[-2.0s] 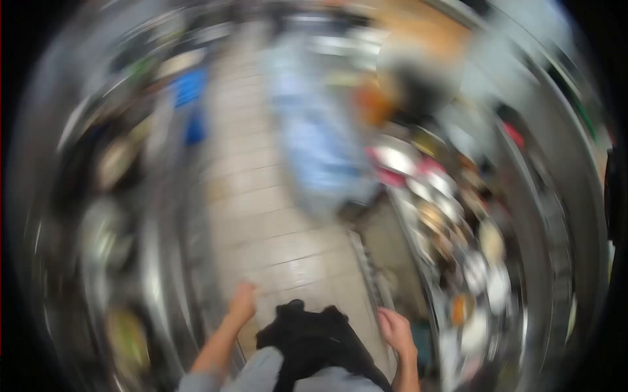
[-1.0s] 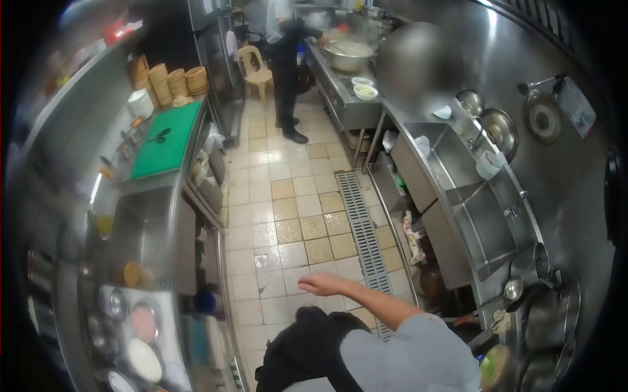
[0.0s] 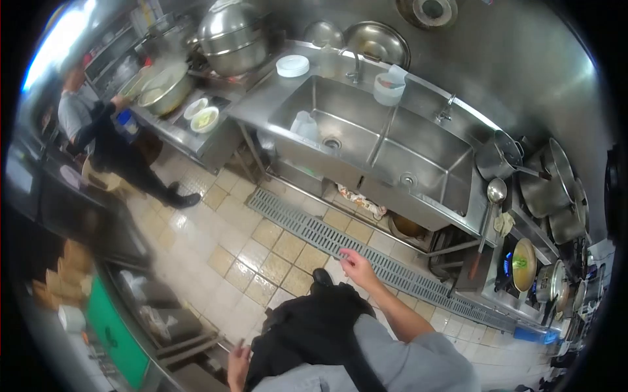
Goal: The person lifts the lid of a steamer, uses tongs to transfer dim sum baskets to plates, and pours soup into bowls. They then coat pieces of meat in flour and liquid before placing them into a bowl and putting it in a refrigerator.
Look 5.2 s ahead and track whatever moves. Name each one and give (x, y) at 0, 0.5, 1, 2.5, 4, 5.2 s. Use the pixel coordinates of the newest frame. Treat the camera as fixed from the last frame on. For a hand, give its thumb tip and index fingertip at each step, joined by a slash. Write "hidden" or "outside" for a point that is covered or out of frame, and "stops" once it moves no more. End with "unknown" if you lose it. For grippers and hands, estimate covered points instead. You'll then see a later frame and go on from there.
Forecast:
metal tongs: hidden hidden (348, 213) (387, 208) (286, 168) (284, 135)
white plate: (292, 65) (292, 65) (292, 65) (301, 145) (277, 201) (277, 201)
domed steel steamer lid: (229, 24) (229, 24) (229, 24) (229, 24) (229, 24) (245, 69)
white towel: (224, 4) (224, 4) (224, 4) (224, 4) (224, 4) (197, 78)
left hand: (248, 349)/(245, 342) (216, 272)/(230, 279) (238, 204)/(241, 202) (293, 158)/(288, 160) (258, 130)/(254, 119) (192, 84)/(194, 82)
right hand: (341, 261)/(338, 250) (299, 227)/(298, 222) (344, 210)/(352, 203) (393, 208)/(395, 208) (285, 180)/(285, 176) (288, 141)/(289, 134)

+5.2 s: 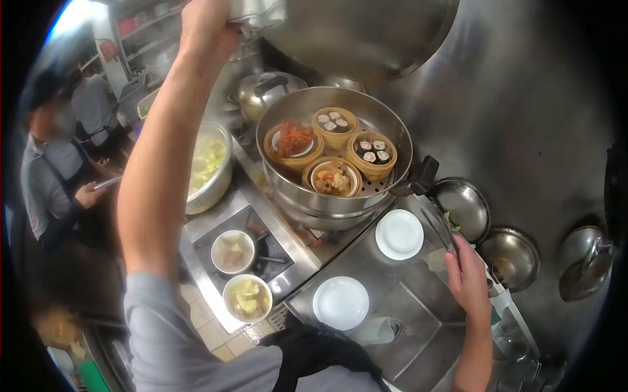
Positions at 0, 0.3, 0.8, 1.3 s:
metal tongs: (442, 230) (406, 270) (432, 332) hidden
domed steel steamer lid: (353, 29) (389, 40) (450, 96) hidden
right hand: (450, 255)/(456, 236) (416, 292)/(423, 274) (427, 349)/(437, 339) unknown

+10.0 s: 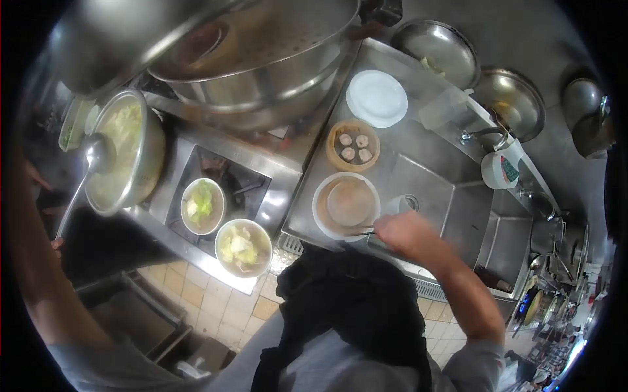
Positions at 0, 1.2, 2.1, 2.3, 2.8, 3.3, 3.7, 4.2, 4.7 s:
metal tongs: (361, 231) (365, 191) (417, 199) (414, 205) (415, 213) (458, 223) (481, 264) hidden hidden
domed steel steamer lid: (123, 39) outside outside (237, 5) (257, 7) (263, 12) stops
bamboo basket with dish of ribs: (346, 205) (356, 215) stops
right hand: (383, 233)/(387, 228) (372, 208)/(378, 206) (410, 211)/(411, 218) (409, 217)/(410, 226) (410, 223)/(410, 231) (452, 239)/(458, 232) (477, 271)/(479, 271) (486, 281)/(491, 275) (442, 237)/(442, 232)

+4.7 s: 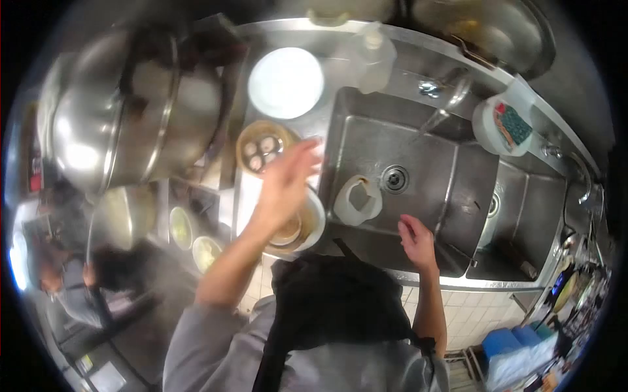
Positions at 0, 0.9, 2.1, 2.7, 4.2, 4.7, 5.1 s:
white plate: (303, 220) (304, 213) (390, 135) (394, 210) (269, 212) stops
bamboo basket with dish of ribs: (290, 228) (275, 221) (224, 241) (227, 240) (261, 215) stops
left hand: (313, 151)/(318, 142) (244, 237)/(245, 224) (208, 258)/(212, 251) (202, 261)/(206, 250) (236, 244)/(236, 235) (229, 238)/(232, 228) (221, 161)/(220, 148)
right hand: (401, 225)/(404, 216) (323, 223)/(320, 218) (408, 154)/(409, 157) (412, 235)/(411, 229) (288, 219)/(286, 206) (357, 203)/(358, 190) (422, 237)/(423, 230)

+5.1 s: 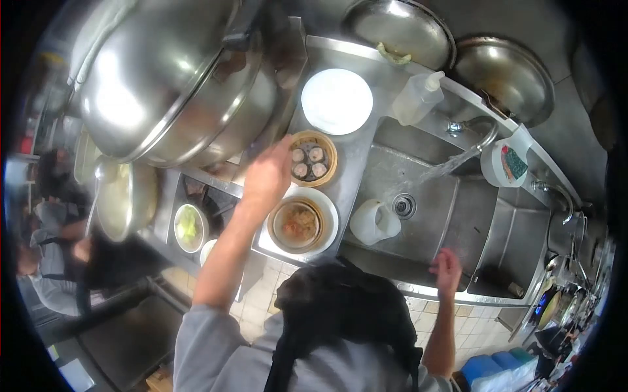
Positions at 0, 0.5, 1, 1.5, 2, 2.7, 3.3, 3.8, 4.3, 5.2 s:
white plate: (302, 223) (302, 223) (302, 223) (290, 226) (303, 218) (306, 219) stops
domed steel steamer lid: (152, 78) (152, 78) (152, 78) (152, 78) (152, 78) (152, 78) (152, 78) (152, 78) (152, 78) (94, 65)
bamboo basket of shumai: (310, 159) (310, 159) (318, 156) (294, 224) stops
left hand: (286, 157)/(285, 145) (246, 257)/(246, 246) (231, 262)/(232, 253) (249, 229)/(257, 221) (266, 237)/(266, 225) (266, 224)/(269, 220) (478, 153)/(475, 150) (458, 124)/(453, 122) unknown
right hand: (440, 251)/(440, 246) (343, 168)/(348, 165) (340, 153)/(344, 154) (319, 218)/(320, 213) (323, 222)/(329, 216) (337, 229)/(333, 223) (481, 268)/(494, 262) (480, 279)/(480, 277) unknown

